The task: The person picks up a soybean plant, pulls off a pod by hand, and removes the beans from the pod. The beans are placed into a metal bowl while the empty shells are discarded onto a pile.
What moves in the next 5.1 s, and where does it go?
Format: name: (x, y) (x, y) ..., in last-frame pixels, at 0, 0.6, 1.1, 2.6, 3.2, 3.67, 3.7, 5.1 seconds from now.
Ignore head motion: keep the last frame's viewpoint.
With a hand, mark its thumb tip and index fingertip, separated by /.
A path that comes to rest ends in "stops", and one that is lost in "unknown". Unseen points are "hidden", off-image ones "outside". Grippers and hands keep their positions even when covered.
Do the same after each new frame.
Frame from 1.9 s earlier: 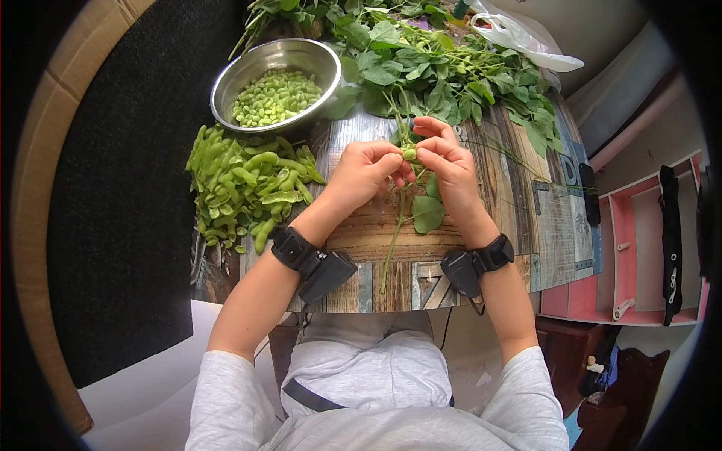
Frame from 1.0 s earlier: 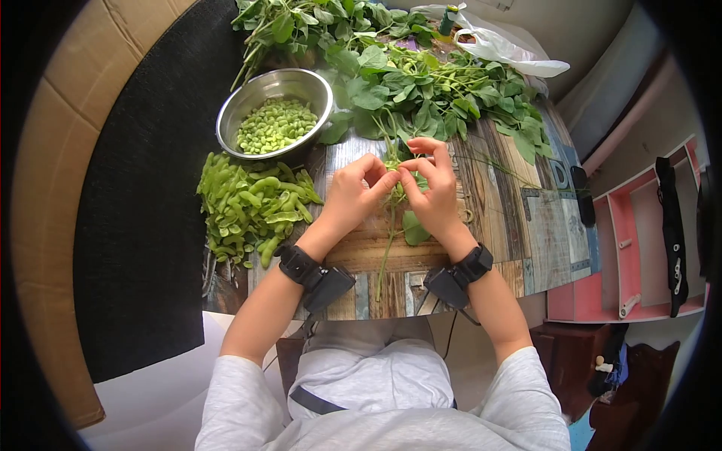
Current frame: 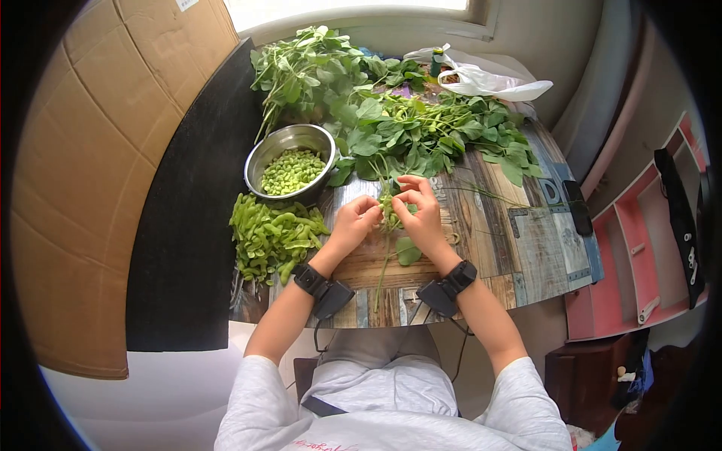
left hand: (378, 208)/(380, 211) (283, 138)/(281, 131) (385, 214)/(385, 205) (395, 221)/(390, 196) (387, 211)/(387, 203) (387, 213)/(386, 208) (386, 213)/(386, 208) (383, 206)/(384, 201)

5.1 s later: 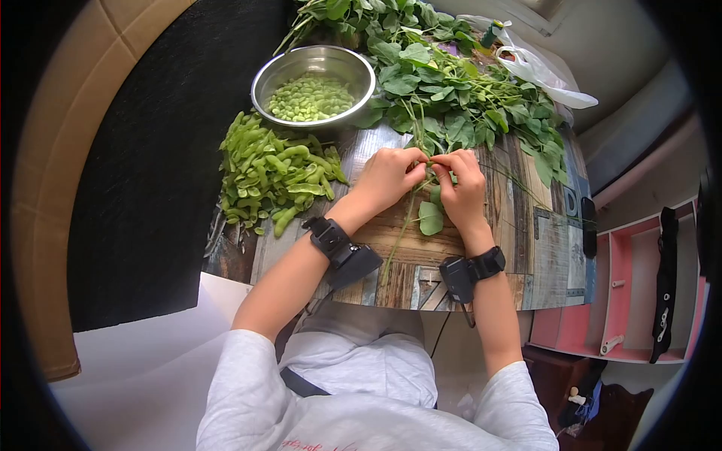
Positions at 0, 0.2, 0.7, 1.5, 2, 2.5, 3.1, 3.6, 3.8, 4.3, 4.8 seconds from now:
left hand: (422, 166)/(422, 160) (424, 169)/(424, 163) (426, 171)/(425, 175) (426, 170)/(424, 165) (420, 167)/(418, 161) (429, 160)/(427, 148) (430, 167)/(428, 161) stops

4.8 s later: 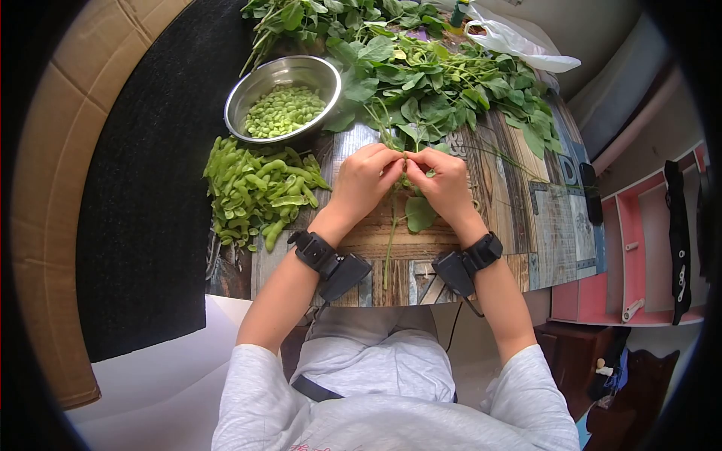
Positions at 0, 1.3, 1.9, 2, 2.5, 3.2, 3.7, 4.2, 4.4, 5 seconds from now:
green soybean pod: (405, 156) (404, 156) (406, 157) (405, 157) (405, 158) (409, 156) (402, 151) (393, 150) (389, 152) (394, 146)
left hand: (401, 163)/(398, 156) (399, 158)/(397, 157) (397, 158)/(400, 163) (398, 159)/(401, 163) (400, 158)/(401, 161) (406, 161)/(409, 162) (397, 160)/(397, 160) (386, 154)/(387, 150) (383, 153)/(384, 150) (391, 152)/(394, 150)
right hand: (408, 165)/(408, 157) (410, 162)/(408, 156) (414, 158)/(414, 152) (415, 159)/(414, 152) (410, 161)/(412, 160) (410, 160)/(410, 160) (405, 159)/(400, 151) (398, 153)/(401, 151) (390, 156)/(394, 154) (394, 151)/(402, 154)

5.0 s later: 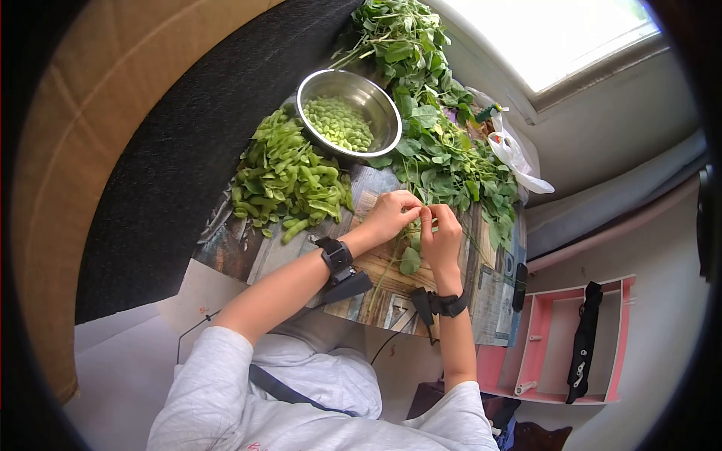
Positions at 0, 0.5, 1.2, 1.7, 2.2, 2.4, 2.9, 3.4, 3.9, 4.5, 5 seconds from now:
right hand: (425, 210)/(428, 214) (428, 204)/(431, 210) (576, 265)/(533, 278) (554, 333)/(520, 346) (549, 350)/(522, 370) (570, 337)/(558, 349) (522, 242)/(490, 250) (425, 208)/(428, 206) (423, 211)/(427, 209) (447, 201)/(447, 200) (418, 158)/(423, 136)

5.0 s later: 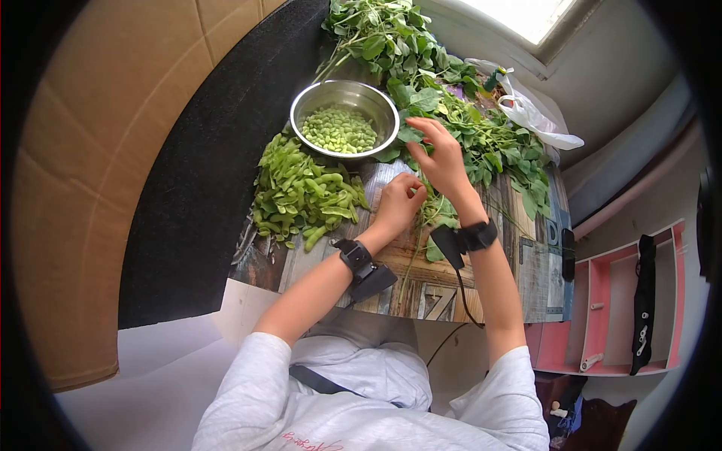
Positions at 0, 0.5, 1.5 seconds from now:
left hand: (424, 191)/(421, 189) (392, 182)/(384, 183) (361, 211)/(356, 205)
right hand: (412, 144)/(410, 121) (457, 184)/(456, 173) (447, 210)/(449, 208)

